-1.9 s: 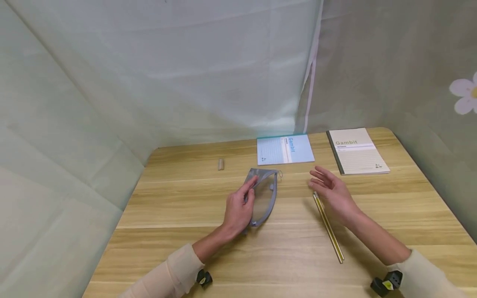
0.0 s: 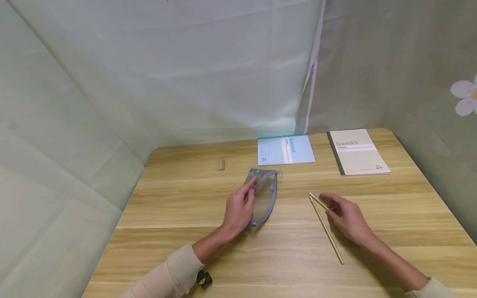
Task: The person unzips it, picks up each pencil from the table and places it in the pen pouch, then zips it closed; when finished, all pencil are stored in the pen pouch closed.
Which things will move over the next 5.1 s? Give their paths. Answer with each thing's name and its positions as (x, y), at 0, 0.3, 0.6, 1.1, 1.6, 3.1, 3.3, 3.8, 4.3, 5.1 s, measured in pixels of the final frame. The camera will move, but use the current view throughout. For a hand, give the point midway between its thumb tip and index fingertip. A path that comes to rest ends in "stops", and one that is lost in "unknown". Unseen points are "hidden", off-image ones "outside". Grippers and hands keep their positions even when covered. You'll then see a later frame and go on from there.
yellow and black striped pencil: (332, 213) (334, 214) (339, 212) (332, 202) (306, 194) (267, 198) (266, 198) (265, 198) (264, 200) hidden
right hand: (316, 204) (318, 203) (321, 199) (321, 183) (299, 179) (264, 186) (262, 185) (262, 184) (261, 183) (272, 179)

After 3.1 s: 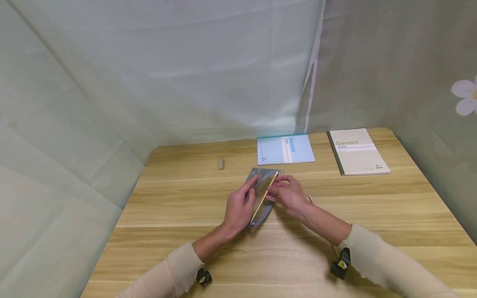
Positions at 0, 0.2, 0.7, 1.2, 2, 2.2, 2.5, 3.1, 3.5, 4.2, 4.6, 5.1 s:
yellow pencil: (312, 200) (312, 200) (312, 200) (312, 200) (312, 200) (312, 200) (312, 200) (312, 200) (312, 200) (326, 219) (327, 217) (326, 213)
right hand: (263, 185) (262, 184) (261, 184) (260, 183) (271, 179) (281, 176) (296, 177) (308, 196) (310, 207) (310, 212) (311, 210) (310, 205)

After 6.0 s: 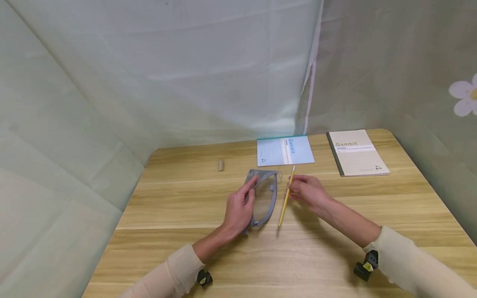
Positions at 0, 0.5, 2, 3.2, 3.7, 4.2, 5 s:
yellow pencil: (286, 197) (266, 196) (265, 197) (261, 202) hidden hidden hidden
left hand: (247, 183) (247, 183) (247, 183) (249, 185) (249, 184) (248, 184) (257, 193)
right hand: (281, 183) (263, 184) (264, 187) (261, 186) (263, 184) (274, 174) (274, 175)

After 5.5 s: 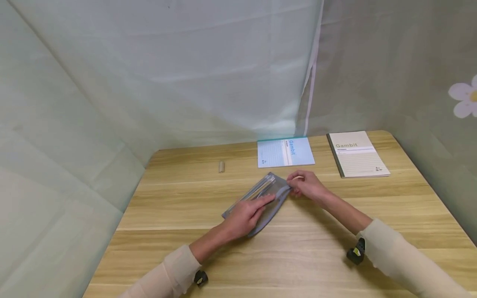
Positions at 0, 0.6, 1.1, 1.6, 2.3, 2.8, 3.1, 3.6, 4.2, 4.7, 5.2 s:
gray mesh pen pouch: (259, 203) (259, 200) (258, 201) (257, 204) (253, 204) (252, 204) (250, 203) (247, 203) stops
left hand: (263, 203) (260, 206) (262, 211) (279, 218) (273, 211) (271, 207) (271, 206) (272, 205) (272, 201) (270, 198) (267, 194)
right hand: (279, 182) (285, 194) (285, 202) (284, 206) (281, 208) (279, 205) (277, 204) (274, 203) stops

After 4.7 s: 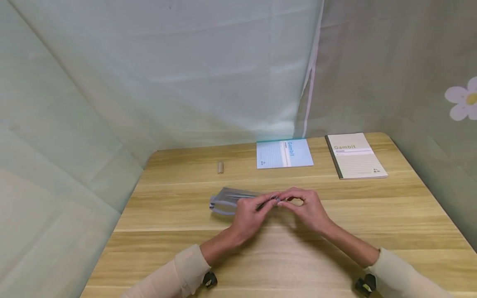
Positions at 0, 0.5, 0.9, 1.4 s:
gray mesh pen pouch: (245, 203) (245, 203) (247, 202) (255, 198)
left hand: (270, 199) (267, 195) (265, 194) (256, 192)
right hand: (270, 203) (271, 203) (272, 201) (283, 196)

